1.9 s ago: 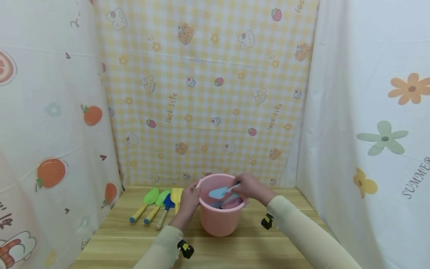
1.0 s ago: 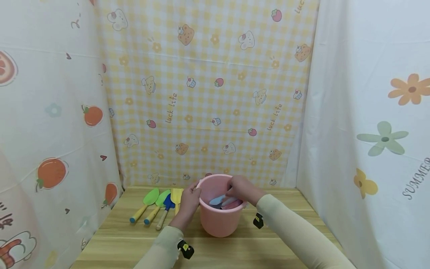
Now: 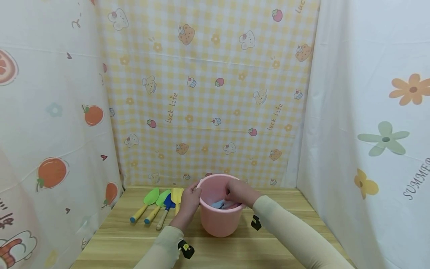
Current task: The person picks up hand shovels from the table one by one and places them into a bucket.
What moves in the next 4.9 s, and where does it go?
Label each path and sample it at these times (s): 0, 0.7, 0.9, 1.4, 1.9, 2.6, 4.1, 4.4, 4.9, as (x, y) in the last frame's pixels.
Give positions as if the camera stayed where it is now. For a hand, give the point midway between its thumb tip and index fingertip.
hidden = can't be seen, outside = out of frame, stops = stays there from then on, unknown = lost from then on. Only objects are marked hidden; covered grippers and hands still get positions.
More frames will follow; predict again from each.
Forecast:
left hand: (197, 185) (197, 185) (197, 185) (197, 185) (197, 185) (197, 185) (190, 195) (180, 204) (175, 210)
right hand: (224, 200) (225, 199) (224, 197) (233, 178) (240, 183) stops

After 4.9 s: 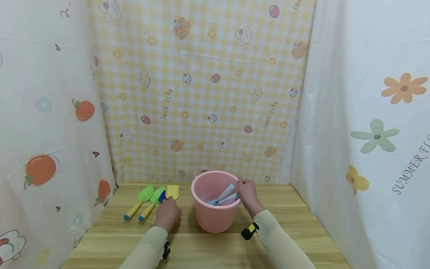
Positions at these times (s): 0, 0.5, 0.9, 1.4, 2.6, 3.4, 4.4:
yellow hand shovel: (172, 195) (171, 196) (172, 197) (174, 199) (174, 199) (176, 191) (184, 176)
left hand: (170, 208) (168, 209) (169, 211) (169, 211) (166, 207) (170, 199) (176, 184)

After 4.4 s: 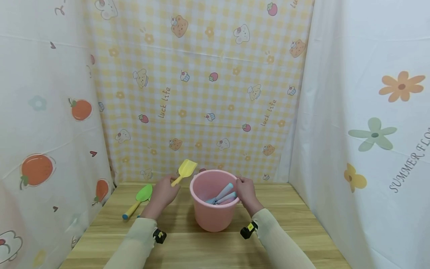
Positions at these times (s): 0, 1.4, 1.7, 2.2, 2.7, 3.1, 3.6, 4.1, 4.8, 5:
yellow hand shovel: (182, 176) (195, 173) (195, 173) (200, 174) (203, 173) (206, 176) (209, 178) (210, 183) (211, 187) (212, 187)
left hand: (174, 183) (188, 179) (190, 179) (191, 181) (194, 181) (200, 178) (200, 182) (201, 184) (202, 187) (202, 187)

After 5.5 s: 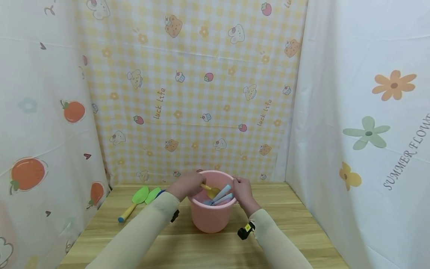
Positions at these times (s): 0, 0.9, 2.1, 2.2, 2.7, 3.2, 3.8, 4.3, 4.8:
yellow hand shovel: (209, 190) (210, 192) (210, 189) (210, 189) (219, 183) stops
dark blue shovel with wooden handle: (161, 194) (161, 194) (161, 194) (161, 194) (161, 194) (161, 194) (161, 194) (161, 194) (155, 203)
left hand: (200, 189) (200, 190) (201, 182) (200, 179) (189, 179) (172, 186) (157, 202) (152, 207) (151, 211)

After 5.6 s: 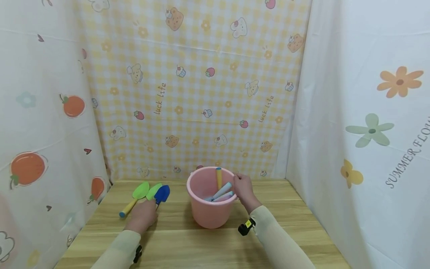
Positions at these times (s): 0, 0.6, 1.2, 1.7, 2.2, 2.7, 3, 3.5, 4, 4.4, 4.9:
dark blue shovel with wooden handle: (158, 201) (159, 202) (159, 200) (159, 197) (159, 193) (158, 189) (159, 187) (161, 182) (165, 174) (172, 169) (182, 169)
left hand: (150, 213) (152, 211) (153, 205) (154, 201) (153, 199) (151, 194) (151, 192) (153, 187) (157, 179) (163, 174) (173, 172)

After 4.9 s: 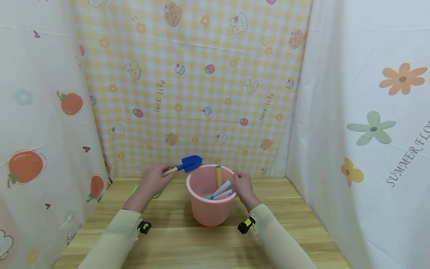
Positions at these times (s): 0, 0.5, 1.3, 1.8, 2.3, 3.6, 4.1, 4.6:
dark blue shovel with wooden handle: (181, 167) (187, 167) (194, 171) (195, 174) (197, 175) (205, 182) (205, 184) (204, 187)
left hand: (172, 171) (177, 171) (184, 173) (189, 174) (192, 175) (200, 179) stops

